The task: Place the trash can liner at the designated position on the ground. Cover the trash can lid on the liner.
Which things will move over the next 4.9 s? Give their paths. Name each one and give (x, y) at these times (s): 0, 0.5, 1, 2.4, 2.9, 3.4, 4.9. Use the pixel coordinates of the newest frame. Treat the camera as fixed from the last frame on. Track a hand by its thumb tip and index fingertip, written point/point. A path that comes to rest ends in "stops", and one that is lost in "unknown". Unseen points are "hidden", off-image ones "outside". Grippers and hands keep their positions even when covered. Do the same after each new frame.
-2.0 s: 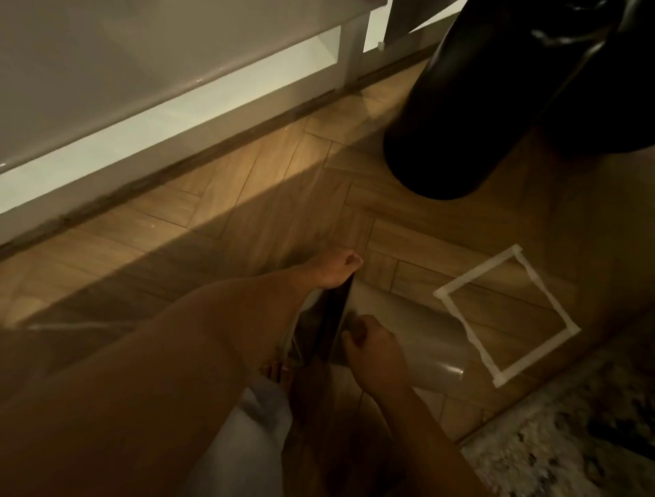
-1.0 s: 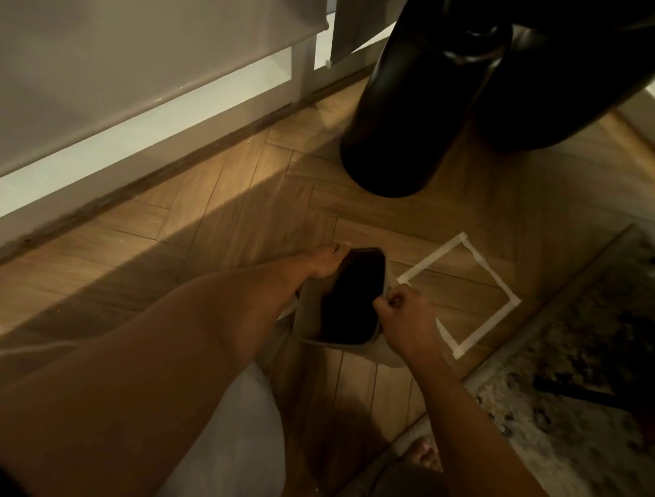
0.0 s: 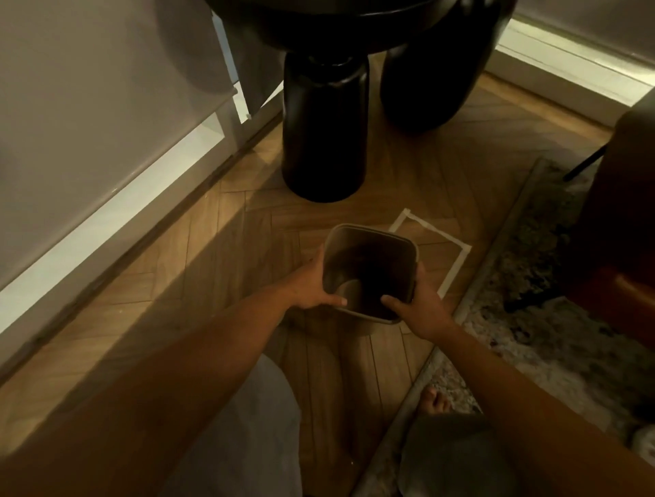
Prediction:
gray-beige plastic trash can body: (369, 274) (380, 283) (397, 309) (391, 319) stops
trash can lid with white swing flap: (264, 313) (264, 313) (264, 313) (264, 313) (248, 325) (254, 315) (380, 234)
left hand: (350, 305)/(337, 242) (359, 316)/(350, 249) (372, 336)/(368, 263) (258, 265)/(257, 274) (233, 303)/(228, 309) (241, 304)/(243, 306) (337, 216)/(342, 227)
right hand: (383, 300)/(403, 261) (380, 328)/(416, 266) (393, 354)/(439, 298) (314, 272)/(333, 249) (253, 311)/(262, 303) (246, 329)/(250, 327) (431, 245)/(418, 232)

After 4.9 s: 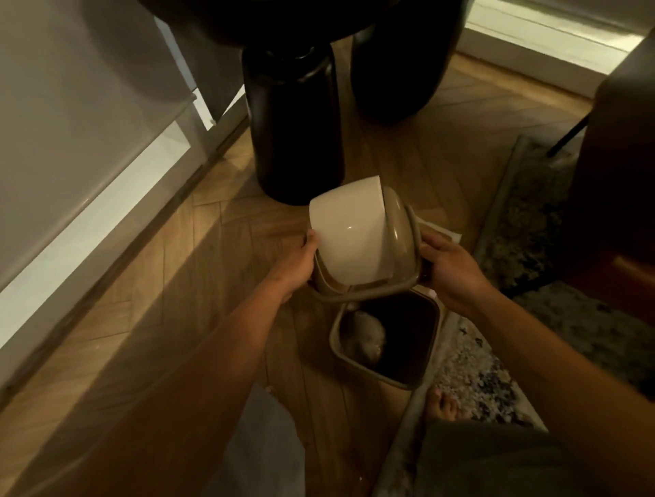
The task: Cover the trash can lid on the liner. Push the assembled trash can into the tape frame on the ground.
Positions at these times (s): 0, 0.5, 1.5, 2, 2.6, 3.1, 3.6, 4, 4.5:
gray-beige plastic trash can body: (386, 336) (386, 336) (386, 336) (386, 336) (386, 336) (386, 336) (386, 336) (380, 380) (378, 379)
trash can lid with white swing flap: (362, 240) (380, 274) (390, 322) (394, 326) (396, 322) (390, 330) (391, 331) (396, 331) (397, 333)
left hand: (313, 225)/(321, 235) (344, 256)/(337, 257) (357, 301)/(345, 295) (362, 307)/(350, 296) (363, 302)/(353, 291) (356, 302)/(359, 278) (356, 302)/(359, 279) (364, 301)/(359, 281) (364, 318)/(351, 304)
right hand: (419, 247)/(404, 233) (422, 257)/(419, 282) (419, 322)/(427, 330) (424, 332)/(427, 349) (419, 333)/(437, 310) (391, 321)/(413, 286) (386, 328)/(411, 289) (403, 323)/(447, 301) (396, 348)/(447, 320)

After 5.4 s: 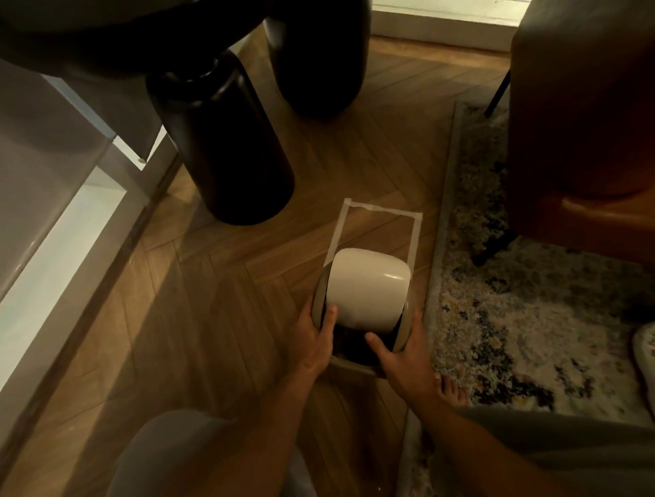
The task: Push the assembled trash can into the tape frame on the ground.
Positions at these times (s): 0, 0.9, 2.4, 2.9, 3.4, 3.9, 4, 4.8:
gray-beige plastic trash can body: (358, 359) (371, 304) (387, 218) (392, 193) (392, 205) (387, 226) stops
trash can lid with white swing flap: (365, 300) (378, 258) (389, 183) (403, 146) (400, 161) (391, 183) stops
left hand: (334, 303)/(325, 290) (347, 259)/(339, 247) (380, 217)/(356, 172) (390, 188)/(368, 144) (383, 202)/(365, 156) (374, 222)/(358, 177) (373, 224)/(358, 179) (365, 220)/(347, 169)
right hand: (365, 334)/(405, 298) (375, 290)/(415, 254) (393, 201)/(424, 172) (405, 174)/(431, 146) (405, 208)/(440, 157) (397, 227)/(434, 176) (395, 227)/(430, 176) (401, 227)/(431, 195)

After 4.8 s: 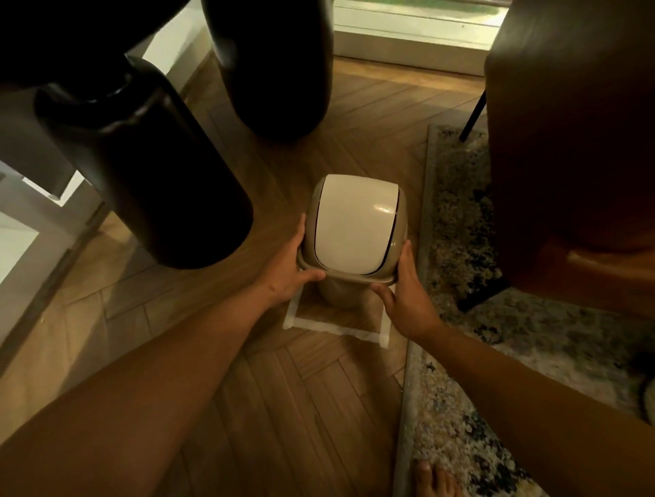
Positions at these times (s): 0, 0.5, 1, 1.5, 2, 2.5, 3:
left hand: (327, 275)/(302, 212) (326, 262)/(304, 202) (324, 257)/(302, 202) (320, 258)/(304, 211) (322, 264)/(308, 213) (319, 264)/(309, 226) (320, 263)/(311, 225)
right hand: (371, 283)/(406, 242) (373, 270)/(406, 230) (378, 267)/(398, 219) (381, 267)/(393, 231) (381, 272)/(403, 225) stops

